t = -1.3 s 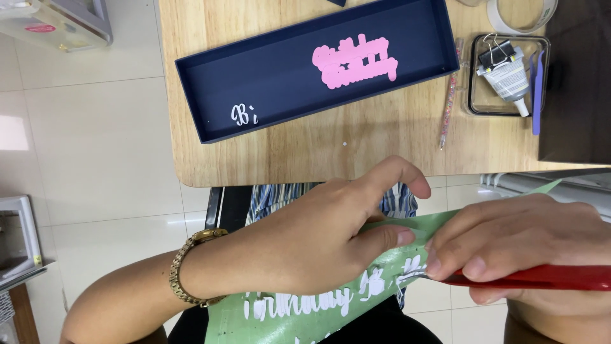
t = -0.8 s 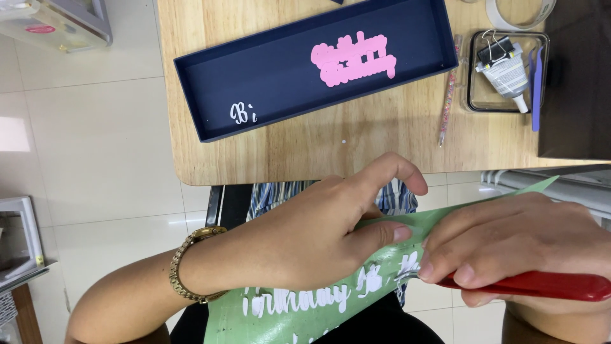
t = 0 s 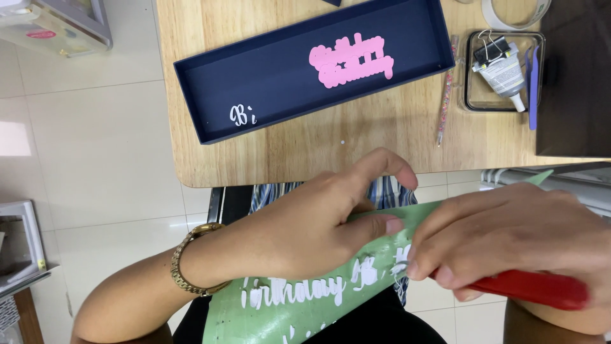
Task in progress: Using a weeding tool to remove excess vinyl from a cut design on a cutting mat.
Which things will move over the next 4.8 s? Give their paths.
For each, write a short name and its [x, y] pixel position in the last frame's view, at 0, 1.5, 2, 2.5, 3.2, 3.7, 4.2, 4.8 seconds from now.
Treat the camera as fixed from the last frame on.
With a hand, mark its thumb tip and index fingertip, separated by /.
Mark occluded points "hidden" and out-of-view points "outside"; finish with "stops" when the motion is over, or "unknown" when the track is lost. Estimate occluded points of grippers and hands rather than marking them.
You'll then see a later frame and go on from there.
green cutting mat with white lettering: [355, 271] [391, 197] [394, 198] [394, 195] [397, 195] [395, 195] [376, 196] [407, 200]
red-handled curved tweezers: [492, 283] [363, 280] [358, 282] [358, 283] [365, 281] [363, 283] [418, 280] [513, 255]
left hand: [395, 223]/[408, 197] [343, 179]/[345, 145] [344, 181]/[343, 148] [340, 182]/[337, 150] [339, 183]/[336, 150] [340, 181]/[337, 148] [356, 170]/[386, 134] [408, 208]/[452, 174]
right hand: [474, 254]/[453, 286] [368, 292]/[370, 290] [362, 303]/[366, 294] [359, 303]/[363, 296] [375, 302]/[377, 292] [370, 306]/[374, 287] [411, 275]/[434, 271] [514, 266]/[527, 244]

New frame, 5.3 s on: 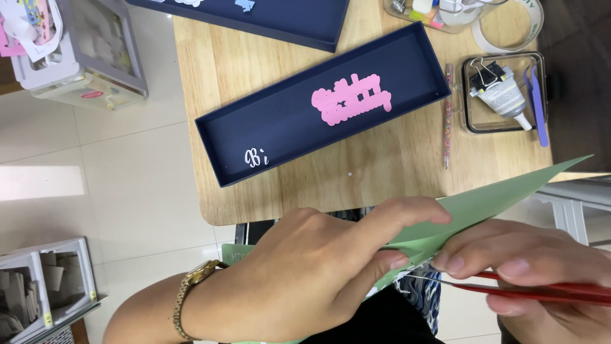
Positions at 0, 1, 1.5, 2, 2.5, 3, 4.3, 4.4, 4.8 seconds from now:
green cutting mat with white lettering: [406, 244] [411, 249] [390, 280] [390, 278] [394, 270] [397, 272] [387, 270] [387, 270] [383, 265]
red-handled curved tweezers: [520, 288] [513, 302] [507, 311] [504, 321] [535, 268] [544, 263] [530, 293] [530, 293] [529, 277]
left hand: [398, 253]/[436, 212] [398, 252]/[437, 215] [403, 253]/[440, 207] [400, 253]/[435, 207] [391, 248]/[429, 207] [395, 247]/[434, 208] [384, 247]/[420, 197] [385, 247]/[420, 197] [380, 241]/[415, 194]
right hand: [498, 294]/[506, 269] [465, 310]/[450, 278] [452, 312]/[435, 285] [465, 336]/[441, 302] [511, 274]/[505, 255] [492, 274]/[498, 248] [500, 298]/[510, 288] [499, 298]/[510, 286] [498, 287]/[515, 266]

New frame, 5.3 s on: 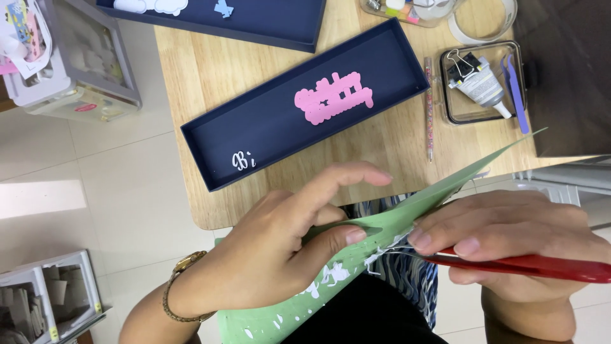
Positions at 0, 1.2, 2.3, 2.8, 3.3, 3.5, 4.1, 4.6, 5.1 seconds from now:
red-handled curved tweezers: [498, 262] [491, 250] [491, 261] [485, 232] [479, 223] [480, 221] [495, 250] [494, 268] [486, 272]
left hand: [360, 232]/[383, 183] [353, 226]/[373, 177] [350, 227]/[371, 178] [352, 227]/[371, 176] [354, 226]/[373, 175] [355, 225]/[374, 176] [351, 225]/[370, 174] [355, 231]/[376, 179] [351, 232]/[373, 180]
right hand: [449, 270]/[459, 248] [443, 263]/[448, 240] [445, 268]/[453, 240] [456, 241]/[466, 214] [461, 233]/[466, 207] [466, 233]/[471, 206] [469, 259]/[481, 235] [448, 271]/[463, 253] [444, 275]/[455, 261]

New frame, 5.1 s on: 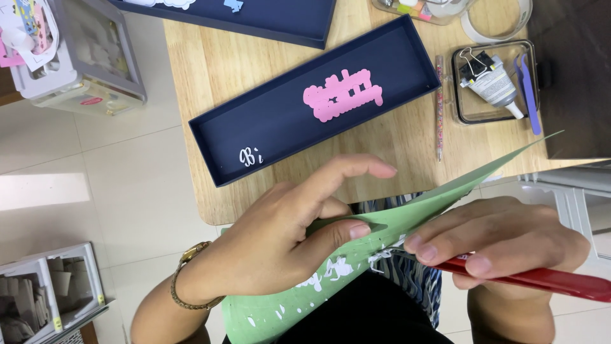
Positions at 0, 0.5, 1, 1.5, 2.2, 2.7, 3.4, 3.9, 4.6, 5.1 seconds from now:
red-handled curved tweezers: [501, 273] [499, 269] [500, 275] [498, 286] [500, 246] [501, 247] [500, 266] [500, 273] stops
right hand: [457, 275]/[469, 261] [455, 274]/[470, 260] [453, 280]/[472, 269] [444, 275]/[481, 285] [480, 259]/[494, 223] [542, 240]/[490, 237] [478, 278]/[492, 253] [464, 279]/[476, 265] [465, 279]/[485, 269] [468, 281]/[483, 268]

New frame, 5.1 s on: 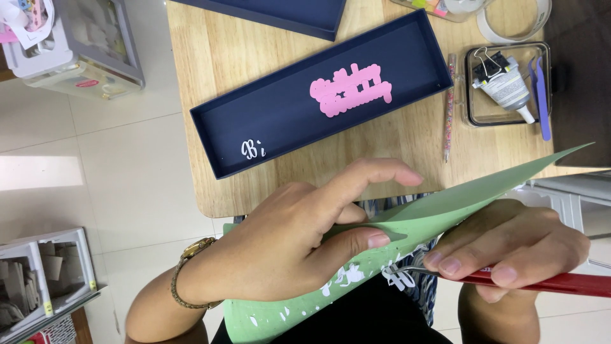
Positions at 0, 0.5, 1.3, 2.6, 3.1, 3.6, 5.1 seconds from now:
green cutting mat with white lettering: [382, 251] [382, 252] [382, 255] [381, 258] [378, 246] [375, 240] [423, 188]
red-handled curved tweezers: [514, 280] [514, 277] [515, 275] [519, 279] [516, 258] [523, 256] [516, 292]
left hand: [383, 236]/[413, 184] [384, 238]/[417, 185] [383, 241]/[419, 192] [385, 246]/[420, 194] [379, 233]/[405, 174] [373, 223]/[398, 167] [338, 167]/[350, 103]
right hand: [478, 287]/[497, 276] [481, 287]/[493, 273] [480, 285]/[493, 273] [487, 294]/[494, 278] [490, 276]/[491, 248] [498, 268]/[509, 245] [498, 283]/[542, 292]

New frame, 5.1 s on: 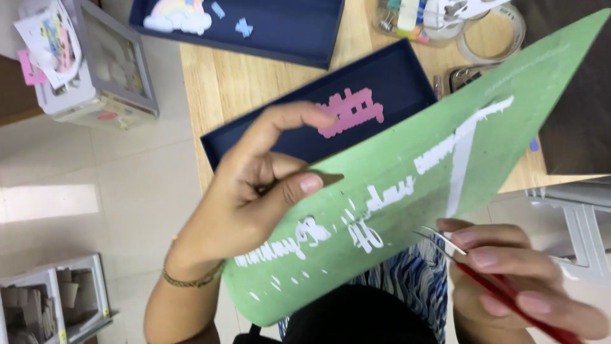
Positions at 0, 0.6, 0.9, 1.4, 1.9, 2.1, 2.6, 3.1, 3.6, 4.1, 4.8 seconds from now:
green cutting mat with white lettering: [396, 196] [409, 200] [410, 198] [411, 195] [413, 195] [413, 197] [409, 191] [411, 199] [394, 216] [385, 202] [361, 178]
red-handled curved tweezers: [496, 290] [423, 291] [414, 291] [405, 290] [400, 291] [402, 289] [417, 282] [491, 282] [497, 270] [502, 225] [486, 184]
left hand: [323, 181]/[330, 126] [332, 190]/[340, 145] [338, 191]/[344, 148] [342, 189]/[346, 153] [343, 191]/[347, 158] [343, 192]/[345, 159] [336, 188]/[336, 152] [338, 196]/[344, 156] [339, 216]/[349, 170] [344, 194]/[364, 151] [357, 187]/[338, 139]
right hand: [482, 284]/[516, 288] [411, 310]/[434, 321] [403, 301]/[425, 321] [395, 300]/[416, 325] [389, 303]/[405, 295] [390, 308]/[412, 321] [405, 303]/[442, 316] [464, 277]/[500, 269] [472, 271]/[493, 256] [458, 230]/[464, 212] [477, 184]/[477, 173]

